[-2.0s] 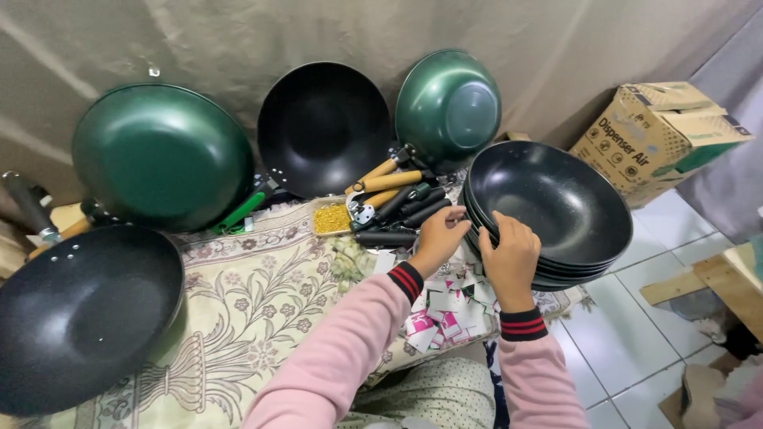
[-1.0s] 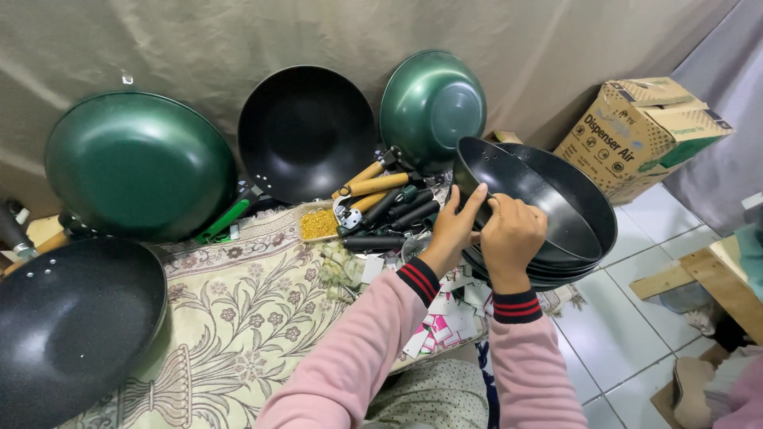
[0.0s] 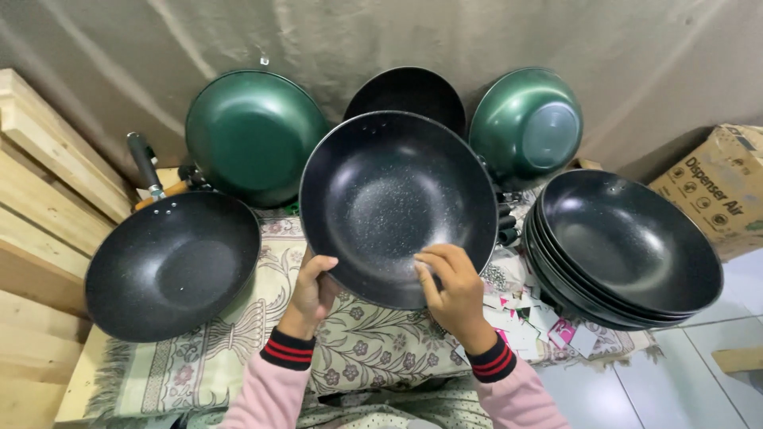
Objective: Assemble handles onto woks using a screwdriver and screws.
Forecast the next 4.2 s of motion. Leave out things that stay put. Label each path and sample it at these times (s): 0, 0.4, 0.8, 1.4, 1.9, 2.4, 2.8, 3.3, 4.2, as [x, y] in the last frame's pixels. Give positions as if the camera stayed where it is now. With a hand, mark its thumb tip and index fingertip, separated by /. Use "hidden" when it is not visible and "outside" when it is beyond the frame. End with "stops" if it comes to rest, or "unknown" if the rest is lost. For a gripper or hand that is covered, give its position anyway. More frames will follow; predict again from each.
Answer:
green wok with black speckled interior: [397, 209] [360, 276] [353, 293] [352, 296] [350, 298] [348, 306] [344, 310] [340, 307] [338, 303]
left hand: [340, 254]/[338, 224] [282, 309]/[297, 293] [278, 297]/[290, 283] [321, 278]/[283, 253] [333, 260]/[299, 232] [344, 263]/[323, 225] [345, 260]/[331, 226] [348, 260]/[338, 222] [351, 250]/[345, 218]
right hand: [416, 264]/[416, 259] [435, 248]/[447, 221] [421, 273]/[420, 249] [423, 261]/[424, 239] [415, 285]/[428, 254] [424, 263]/[426, 263] [422, 269]/[422, 264] [421, 272]/[421, 269] [419, 275]/[420, 274]

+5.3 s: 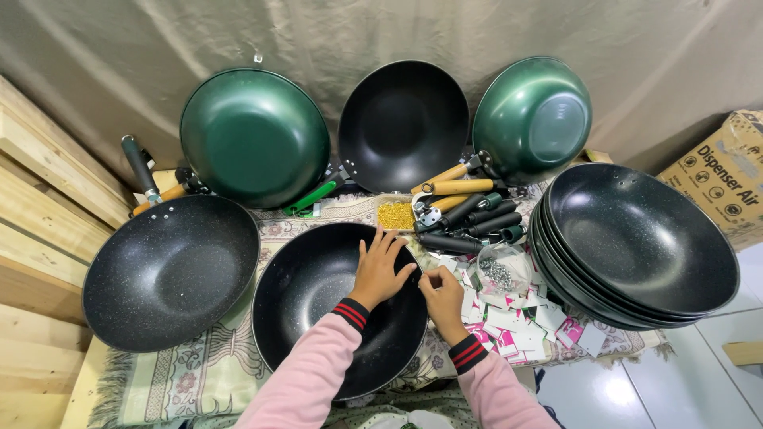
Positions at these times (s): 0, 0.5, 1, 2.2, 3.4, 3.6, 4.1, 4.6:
metal handle bracket: [428, 217] [428, 217] [428, 217] hidden [425, 212] [409, 238] [404, 270] [445, 256]
left hand: [415, 265]/[407, 243] [419, 265]/[408, 250] [430, 265]/[426, 252] [456, 231]/[460, 225] [414, 217]/[410, 204] [402, 236]/[398, 222] [397, 269]/[394, 258] [428, 320]/[410, 288]
right hand: [423, 276]/[423, 276] [421, 284]/[424, 281] [466, 263]/[468, 258] [486, 241]/[491, 244] [416, 222]/[432, 207] [413, 255]/[407, 241] [404, 271]/[403, 263] [446, 255]/[445, 258]

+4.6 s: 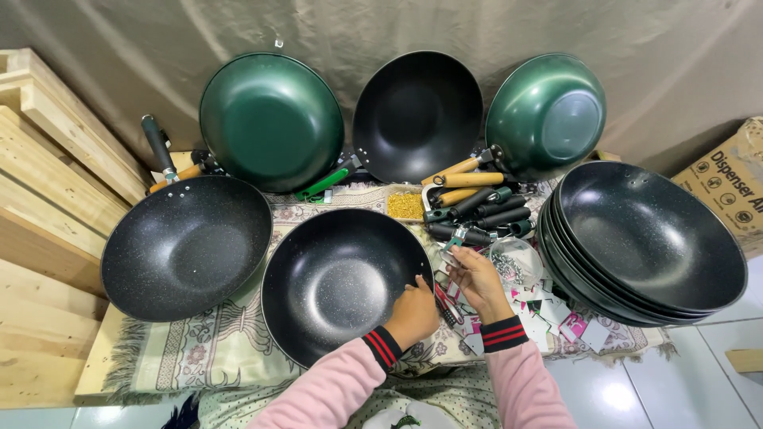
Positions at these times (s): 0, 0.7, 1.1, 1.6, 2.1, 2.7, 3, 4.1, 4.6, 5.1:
green wok with black speckled interior: [347, 290] [391, 284] [369, 278] [362, 278] [361, 280] [358, 279] [358, 279] [355, 279] [355, 277] [347, 273]
metal handle bracket: [453, 248] [468, 208] [439, 214] [401, 262] [385, 268] [380, 267] [380, 268] [379, 263] [380, 265] [372, 273]
left hand: [433, 311]/[416, 279] [402, 290]/[415, 277] [382, 273]/[371, 282] [359, 259]/[354, 278] [360, 259]/[358, 281] [359, 273]/[356, 281] [363, 277]/[354, 284] [376, 278]/[352, 281] [373, 279]/[349, 287] [369, 279]/[358, 294]
right hand: [453, 247]/[453, 251] [471, 202]/[461, 204] [447, 209]/[439, 217] [399, 253]/[394, 254] [382, 257]/[379, 257] [380, 254]/[379, 261] [381, 252]/[378, 261] [380, 253]/[375, 254] [387, 275]/[382, 250] [372, 281]/[371, 258]

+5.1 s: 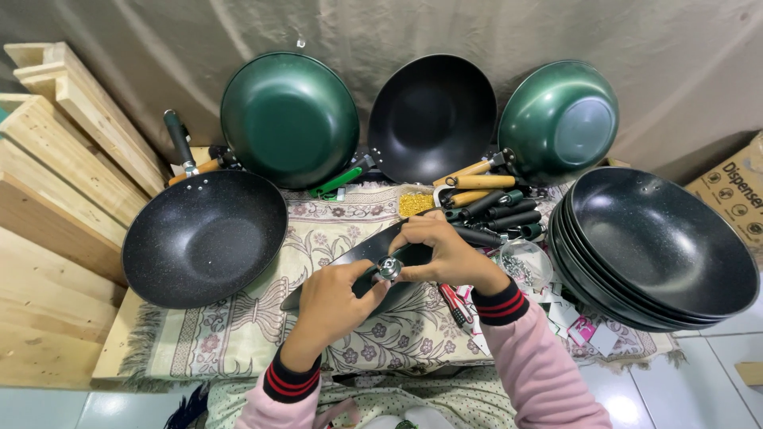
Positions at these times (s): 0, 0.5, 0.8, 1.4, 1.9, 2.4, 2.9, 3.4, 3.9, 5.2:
green wok with black speckled interior: [365, 269] [379, 260] [377, 240] [371, 236] [372, 236] [380, 241] [375, 251] [357, 259] stops
metal handle bracket: [387, 271] [392, 259] [357, 237] [347, 236] [348, 237] [362, 243] [376, 253] [379, 252] [385, 257] [385, 259]
small silver screw: hidden hidden hidden hidden [512, 259] [450, 211] [353, 197] hidden hidden hidden
left hand: [386, 276]/[374, 290] [391, 266]/[374, 282] [357, 247]/[345, 270] [348, 247]/[335, 274] [350, 247]/[336, 275] [365, 254]/[351, 274] [378, 259]/[362, 277] [378, 263]/[359, 279] [386, 265]/[370, 285] [388, 271]/[359, 287]
right hand: [388, 279]/[387, 255] [416, 253]/[414, 212] [508, 234]/[510, 224] [506, 269]/[505, 259] [515, 263]/[512, 260] [449, 210]/[457, 200] [354, 203]/[354, 194] [353, 239]/[349, 236] [379, 254]/[374, 260] [380, 256]/[373, 264]

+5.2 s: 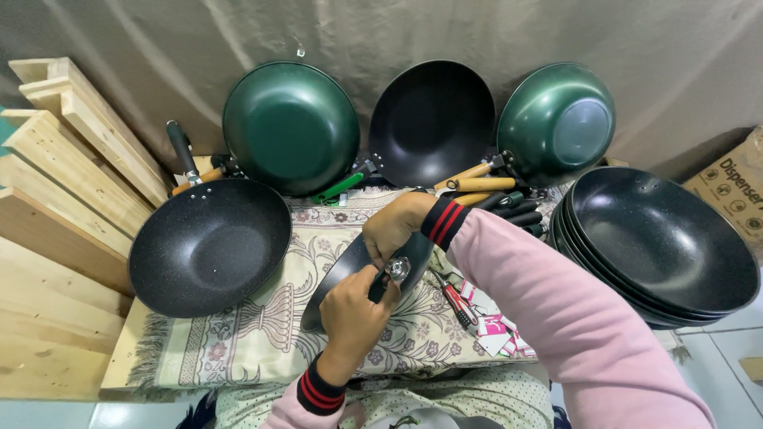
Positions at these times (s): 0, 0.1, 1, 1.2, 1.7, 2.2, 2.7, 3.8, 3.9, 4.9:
green wok with black speckled interior: [365, 265] [365, 264] [365, 258] [364, 257] [371, 253] [359, 236] stops
metal handle bracket: [397, 268] [397, 268] [393, 265] [393, 262] [390, 261] [352, 242] [353, 246] stops
left hand: [400, 280]/[371, 296] [399, 279]/[374, 293] [391, 276]/[369, 286] [389, 274]/[364, 287] [386, 269]/[375, 290] [357, 248]/[353, 281] [361, 255]/[358, 274] [360, 256]/[352, 278] [360, 255]/[352, 278] [358, 256]/[360, 281]
right hand: [390, 264]/[383, 272] [391, 265]/[386, 273] [407, 254]/[348, 246] [410, 244]/[350, 244] [410, 233]/[405, 203] [517, 254]/[515, 248] [511, 269]/[511, 266] [515, 272]/[509, 278] [512, 271]/[506, 277] [508, 270]/[508, 266]

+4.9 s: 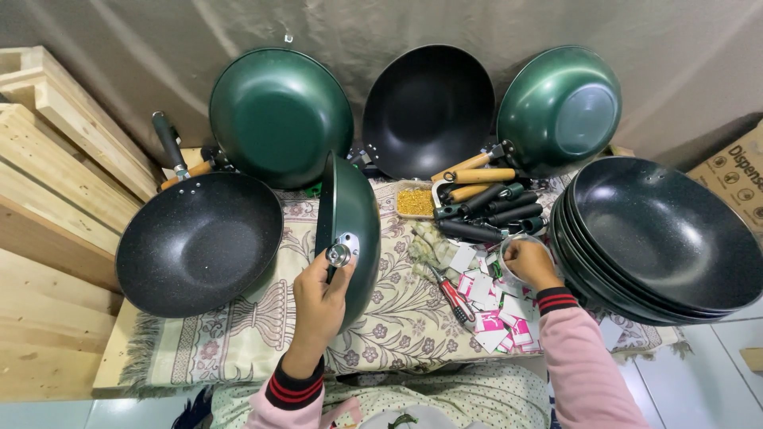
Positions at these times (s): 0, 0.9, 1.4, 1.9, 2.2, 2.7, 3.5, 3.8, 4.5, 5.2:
metal handle bracket: [343, 250] [340, 251] [339, 252] [341, 254] [348, 253] [352, 255] [354, 256] [357, 257] stops
small silver nut: hidden hidden hidden [508, 235] [415, 245] [366, 257] [367, 257] [369, 258] stops
left hand: [348, 257]/[350, 283] [346, 257]/[348, 284] [346, 257]/[346, 286] [347, 257]/[346, 290] [353, 258]/[352, 288] [359, 258]/[362, 285] [360, 257]/[363, 284] [361, 256]/[363, 282] [366, 256]/[365, 283] [367, 261]/[367, 282]
right hand: [506, 264]/[507, 259] [505, 262]/[507, 261] [509, 263]/[509, 261] [515, 237]/[515, 234] [419, 249]/[416, 235] [369, 256]/[365, 258] [368, 257]/[363, 251] [370, 257]/[363, 256] [375, 260]/[372, 250] [374, 263]/[374, 256]

